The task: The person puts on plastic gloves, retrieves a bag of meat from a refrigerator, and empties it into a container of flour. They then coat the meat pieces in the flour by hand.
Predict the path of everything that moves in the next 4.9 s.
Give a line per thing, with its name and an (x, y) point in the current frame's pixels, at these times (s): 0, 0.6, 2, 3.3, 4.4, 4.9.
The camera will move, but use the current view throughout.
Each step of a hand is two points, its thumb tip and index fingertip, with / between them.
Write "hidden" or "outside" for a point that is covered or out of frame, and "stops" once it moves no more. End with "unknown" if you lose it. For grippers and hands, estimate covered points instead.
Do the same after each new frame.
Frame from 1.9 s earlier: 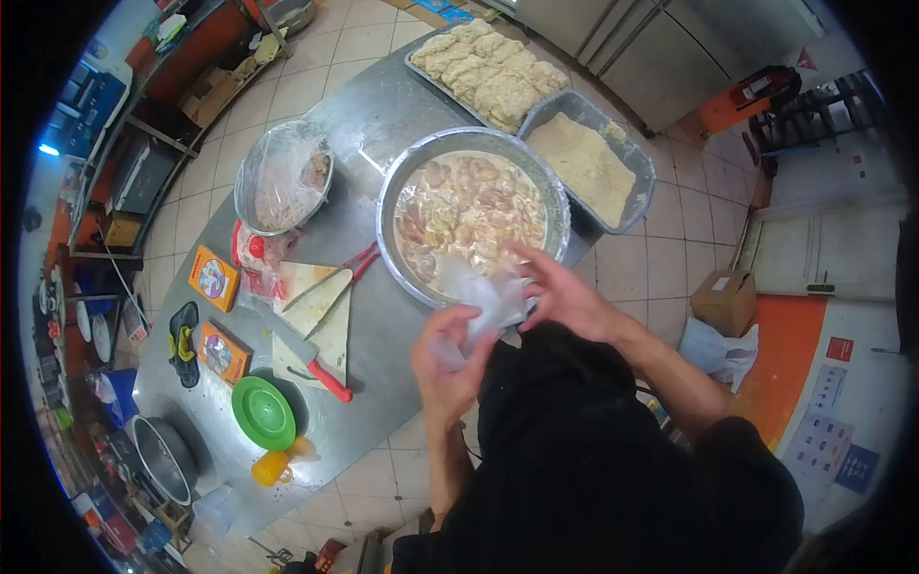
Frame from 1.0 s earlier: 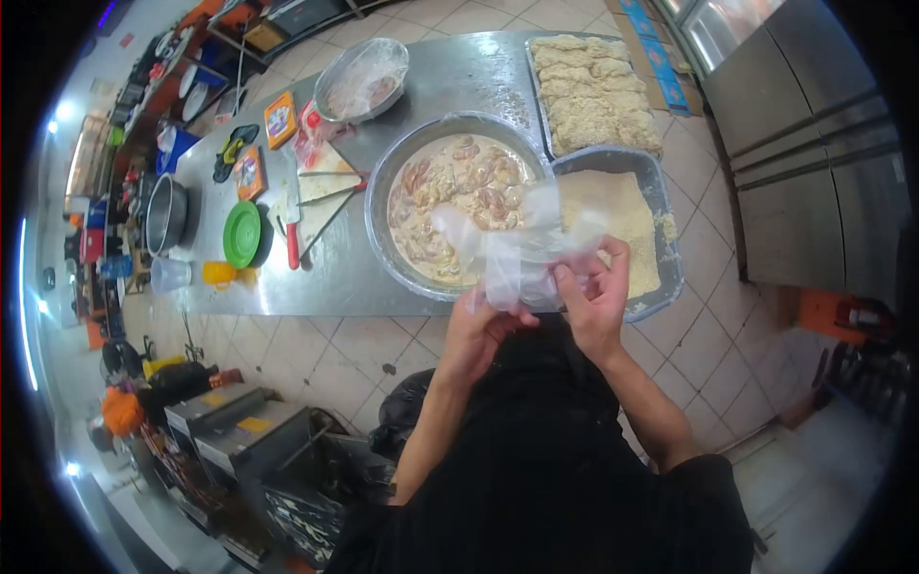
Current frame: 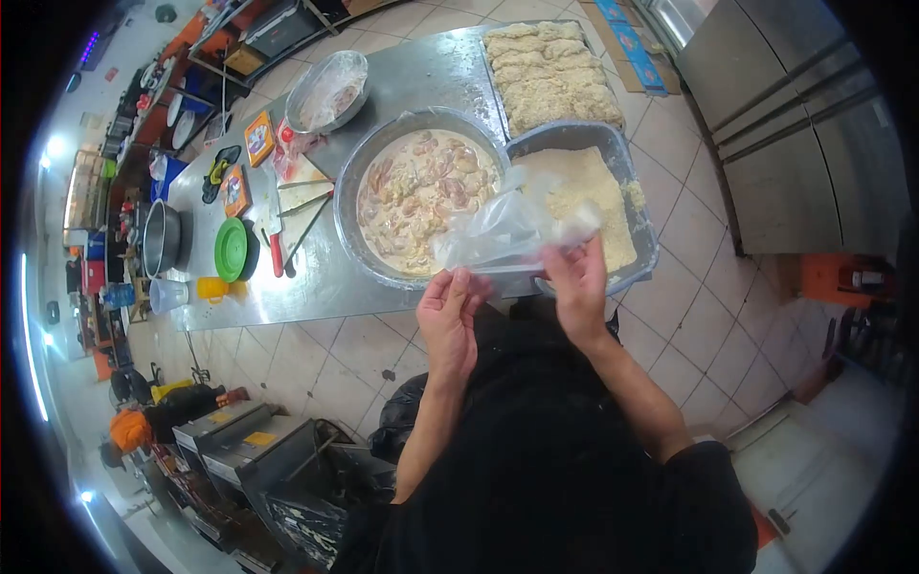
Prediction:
left hand: (460, 271)/(463, 266) (498, 301)/(492, 295) (490, 272)/(476, 242) (573, 235)/(567, 229) (577, 268)/(574, 263) (568, 260)/(564, 254)
right hand: (551, 247)/(563, 226) (522, 309)/(523, 299) (574, 262)/(587, 247) (619, 160)/(559, 139) (618, 174)/(558, 149) (620, 174)/(566, 140)

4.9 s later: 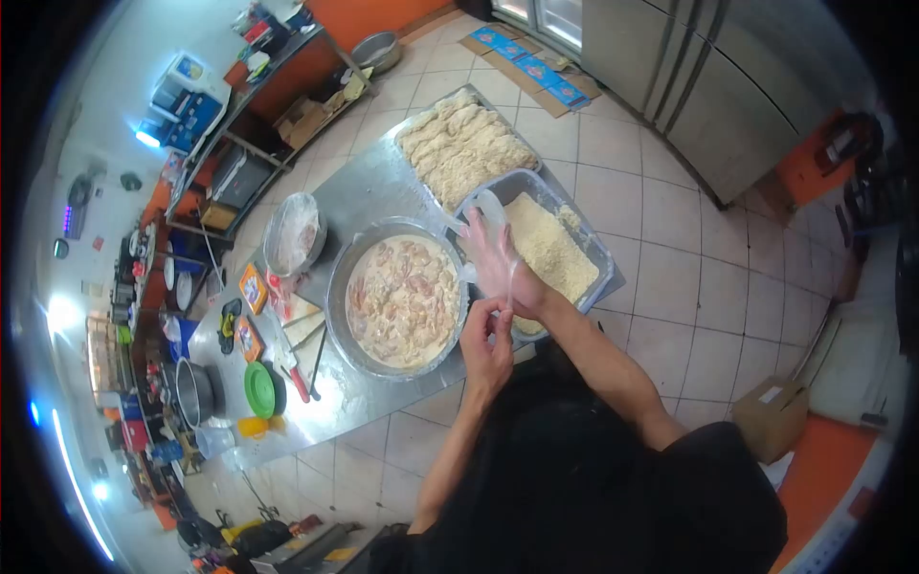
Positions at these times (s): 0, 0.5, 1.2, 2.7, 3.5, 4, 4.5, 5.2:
left hand: (507, 307)/(505, 303) (513, 290)/(512, 288) (487, 315)/(539, 306) (449, 259)/(440, 247) (480, 265)/(483, 254) (363, 234)/(376, 211) (363, 238)/(363, 226) (464, 284)/(437, 274)
right hand: (509, 218)/(468, 210) (508, 196)/(490, 189) (520, 445)/(437, 449) (439, 144)/(435, 107) (465, 161)/(411, 138) (461, 141)/(380, 137) (453, 152)/(353, 180) (501, 139)/(414, 130)

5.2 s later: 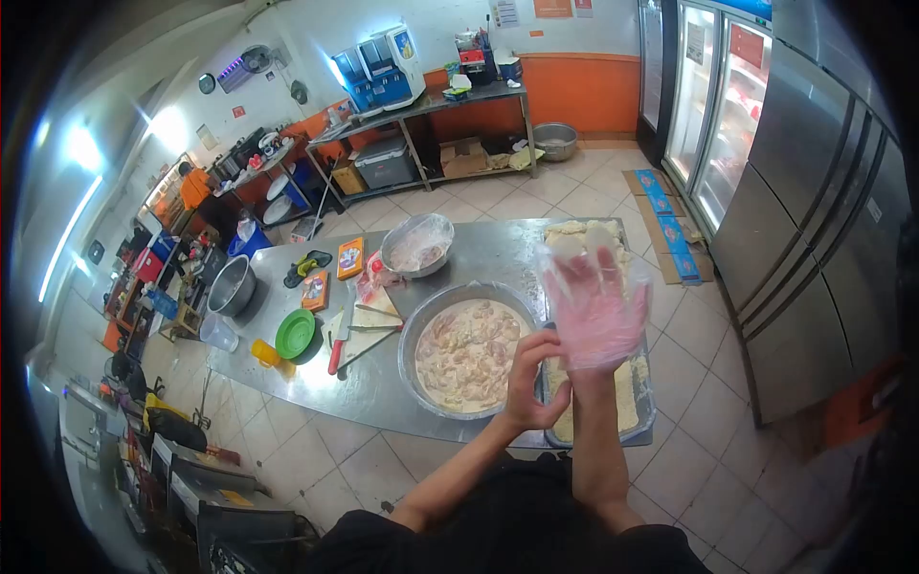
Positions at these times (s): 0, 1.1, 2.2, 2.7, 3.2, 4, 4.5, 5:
left hand: (566, 363)/(557, 344) (576, 342)/(575, 340) (615, 403)/(621, 394) (534, 280)/(529, 257) (529, 278)/(527, 267) (578, 374)/(584, 363) (596, 416)/(601, 410) (571, 418)/(587, 409)
right hand: (649, 282)/(602, 242) (590, 255)/(601, 234) (690, 283)/(657, 233) (717, 302)/(649, 233) (717, 316)/(621, 240) (716, 318)/(693, 245) (707, 305)/(655, 242) (503, 464)/(452, 421)

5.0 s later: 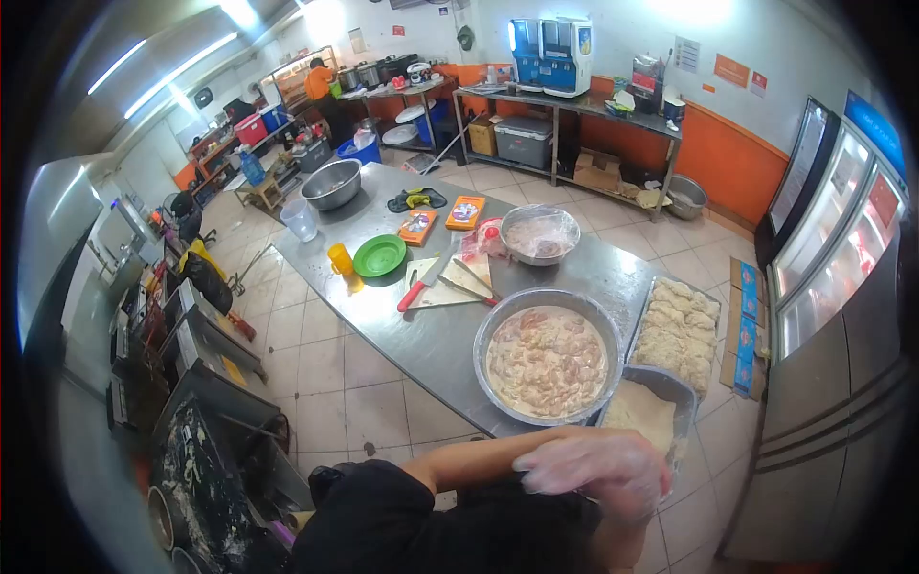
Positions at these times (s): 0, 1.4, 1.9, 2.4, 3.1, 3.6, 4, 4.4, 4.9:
left hand: (646, 468)/(659, 466) (664, 425)/(677, 409) (662, 444)/(672, 443) (656, 432)/(668, 422) (566, 410)/(575, 393) (391, 364)/(396, 357) (417, 311)/(423, 311) (608, 498)/(619, 498) (681, 537)/(681, 526)
right hand: (603, 490)/(584, 434) (727, 354)/(758, 330) (720, 353)/(708, 317) (755, 398)/(756, 358) (608, 313)/(598, 317) (439, 283)/(430, 280) (470, 293)/(472, 296) (678, 512)/(674, 504) (750, 492)/(749, 486)

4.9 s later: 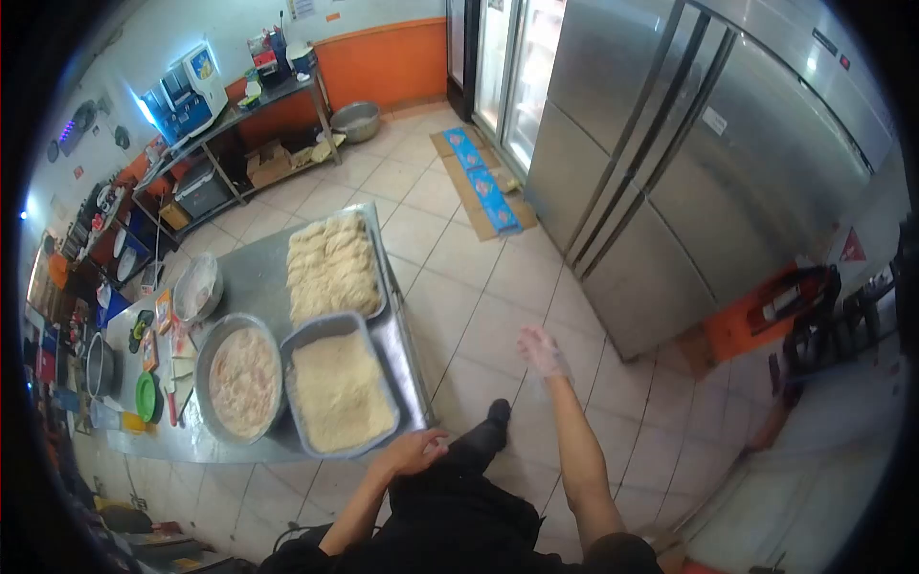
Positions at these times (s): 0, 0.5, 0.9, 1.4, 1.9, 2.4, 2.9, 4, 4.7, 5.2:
glass refrigerator door with red notice: (534, 83) (534, 83) (534, 83) (534, 83) (534, 83) (555, 64) (575, 46) (552, 144) (534, 129) (534, 129)
left hand: (446, 446)/(446, 431) (524, 237)/(522, 235) (478, 264)/(476, 270) (457, 277)/(462, 278) (390, 100)/(387, 102) (397, 180)/(401, 187) (354, 135)/(355, 139) (475, 82)/(477, 86) (446, 126)/(442, 122) (446, 128)/(441, 123)
right hand: (525, 336)/(523, 330) (606, 416)/(608, 414) (604, 277)/(601, 280) (535, 129)/(532, 130) (510, 25)/(509, 30) (496, 17)/(498, 22) (523, 34)/(522, 39) (491, 127)/(489, 138) (546, 80)/(547, 79) (563, 80)/(575, 77)

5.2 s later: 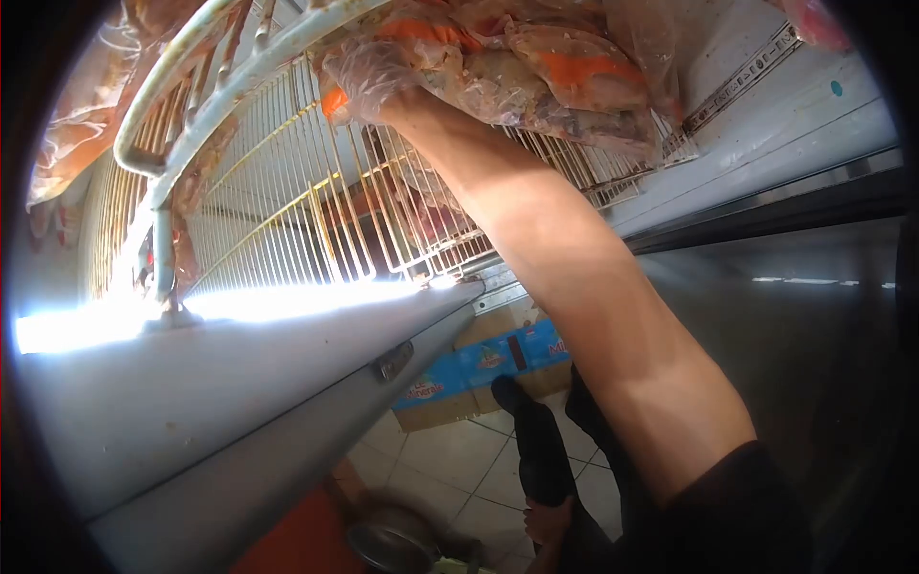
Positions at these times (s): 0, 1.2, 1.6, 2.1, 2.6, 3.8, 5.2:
clear plastic bag of meat: (349, 83) (388, 210) (405, 199) (496, 252) hidden hidden hidden
left hand: (572, 495)/(527, 499) (573, 497)/(532, 501) (518, 536)/(511, 530) outside outside (738, 503)/(717, 499) (890, 293)/(887, 299)
right hand: (338, 109)/(338, 55) (338, 173)/(340, 160) (368, 163)/(378, 150) (518, 294)/(584, 197) outside (872, 426)/(868, 421) unknown

